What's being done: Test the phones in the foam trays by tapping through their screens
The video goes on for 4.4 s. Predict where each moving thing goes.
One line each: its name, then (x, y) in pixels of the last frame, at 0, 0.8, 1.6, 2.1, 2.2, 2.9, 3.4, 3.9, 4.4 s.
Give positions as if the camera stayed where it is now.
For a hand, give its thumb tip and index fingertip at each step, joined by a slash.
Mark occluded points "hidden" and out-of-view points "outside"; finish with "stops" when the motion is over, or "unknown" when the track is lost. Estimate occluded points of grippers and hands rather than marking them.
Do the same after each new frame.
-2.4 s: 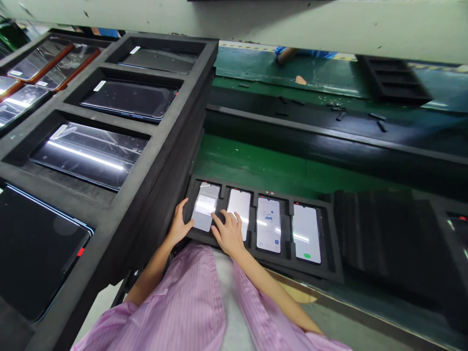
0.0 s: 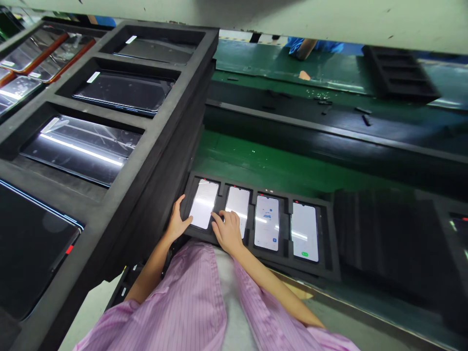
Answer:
left hand: (190, 217)/(184, 196) (188, 215)/(184, 196) (188, 214)/(185, 196) (189, 215)/(188, 198) (199, 222)/(203, 209) (224, 237)/(230, 225) (225, 235)/(231, 227) (224, 234)/(230, 225) (224, 232)/(228, 223)
right hand: (215, 222)/(211, 214) (211, 228)/(206, 223) (208, 230)/(204, 224) (217, 231)/(211, 227) (232, 233)/(223, 229) (251, 236)/(242, 229) (249, 235)/(240, 229) (249, 234)/(241, 228) (245, 234)/(239, 226)

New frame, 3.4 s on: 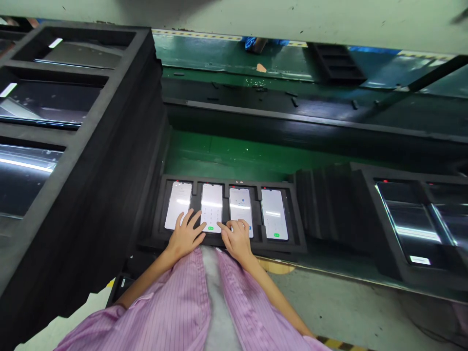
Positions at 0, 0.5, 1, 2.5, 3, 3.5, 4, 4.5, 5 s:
left hand: (203, 234)/(209, 224) (202, 233)/(207, 223) (202, 231)/(205, 221) (201, 231)/(206, 223) (200, 231)/(205, 223) (167, 220)/(164, 207) (168, 210)/(157, 193) (164, 215)/(157, 196) (180, 209)/(161, 191)
right hand: (224, 229)/(217, 224) (224, 228)/(217, 224) (221, 228)/(216, 222) (224, 228)/(217, 225) (226, 228)/(218, 224) (201, 231)/(196, 226) (189, 228)/(186, 222) (202, 227)/(197, 223) (201, 227)/(196, 222)

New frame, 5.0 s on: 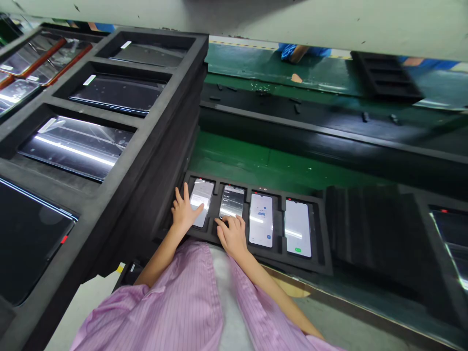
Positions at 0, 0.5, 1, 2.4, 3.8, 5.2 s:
left hand: (200, 205)/(184, 185) (193, 205)/(181, 186) (185, 210)/(180, 189) (183, 217)/(183, 193) (184, 213)/(182, 193) (248, 236)/(249, 228)
right hand: (220, 225)/(215, 220) (254, 231)/(246, 224) (259, 233)/(251, 227) (208, 218)/(203, 213) (212, 218)/(207, 214) (320, 260)/(307, 248)

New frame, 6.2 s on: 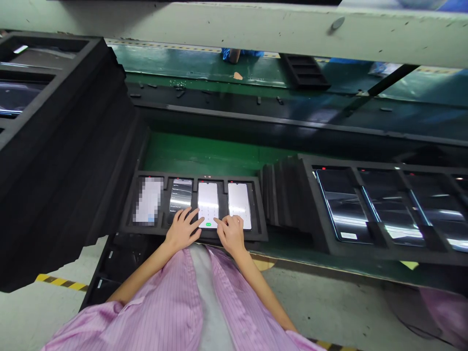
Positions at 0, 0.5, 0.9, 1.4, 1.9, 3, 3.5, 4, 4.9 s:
left hand: (199, 229)/(204, 220) (198, 227)/(202, 219) (197, 225)/(201, 216) (197, 225)/(201, 216) (197, 226)/(202, 220) (197, 225)/(202, 214) (197, 225)/(202, 217) (197, 225)/(201, 217) (233, 234)/(234, 222)
right hand: (220, 223)/(213, 220) (220, 223)/(214, 220) (218, 217)/(213, 212) (219, 212)/(218, 204) (220, 223)/(215, 217) (219, 222)/(213, 220) (222, 221)/(217, 219) (221, 222)/(215, 220) (256, 227)/(247, 221)

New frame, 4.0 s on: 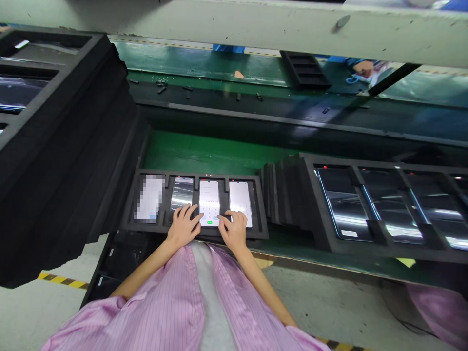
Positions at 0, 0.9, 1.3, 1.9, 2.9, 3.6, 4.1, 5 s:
left hand: (198, 223)/(203, 215) (234, 232)/(235, 220) (232, 231)/(236, 219) (232, 230)/(235, 216) (232, 229)/(235, 213) (232, 229)/(235, 213) (233, 229)/(236, 213) (233, 232)/(238, 219)
right hand: (222, 220)/(216, 218) (257, 225)/(248, 219) (255, 225)/(248, 219) (250, 222)/(243, 217) (250, 212)/(247, 204) (246, 219)/(241, 213) (256, 227)/(249, 220) (255, 228)/(252, 217)

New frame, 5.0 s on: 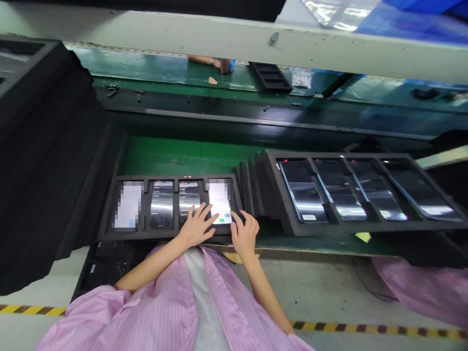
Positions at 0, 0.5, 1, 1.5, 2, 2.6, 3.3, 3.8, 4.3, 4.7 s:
left hand: (216, 230)/(220, 217) (115, 213)/(109, 202) (117, 214)/(116, 202) (121, 215)/(121, 203) (120, 215)/(121, 204) (119, 215)/(122, 204) (118, 214)/(120, 204) (116, 213)/(117, 203) (156, 203)/(159, 195) (160, 201)/(161, 191)
right hand: (235, 224)/(232, 214) (150, 232)/(146, 226) (142, 232)/(139, 222) (140, 233)/(139, 223) (141, 233)/(139, 223) (173, 213)/(170, 208) (197, 215)/(194, 209) (223, 215)/(221, 208) (197, 201)/(196, 196) (192, 197)/(191, 191)

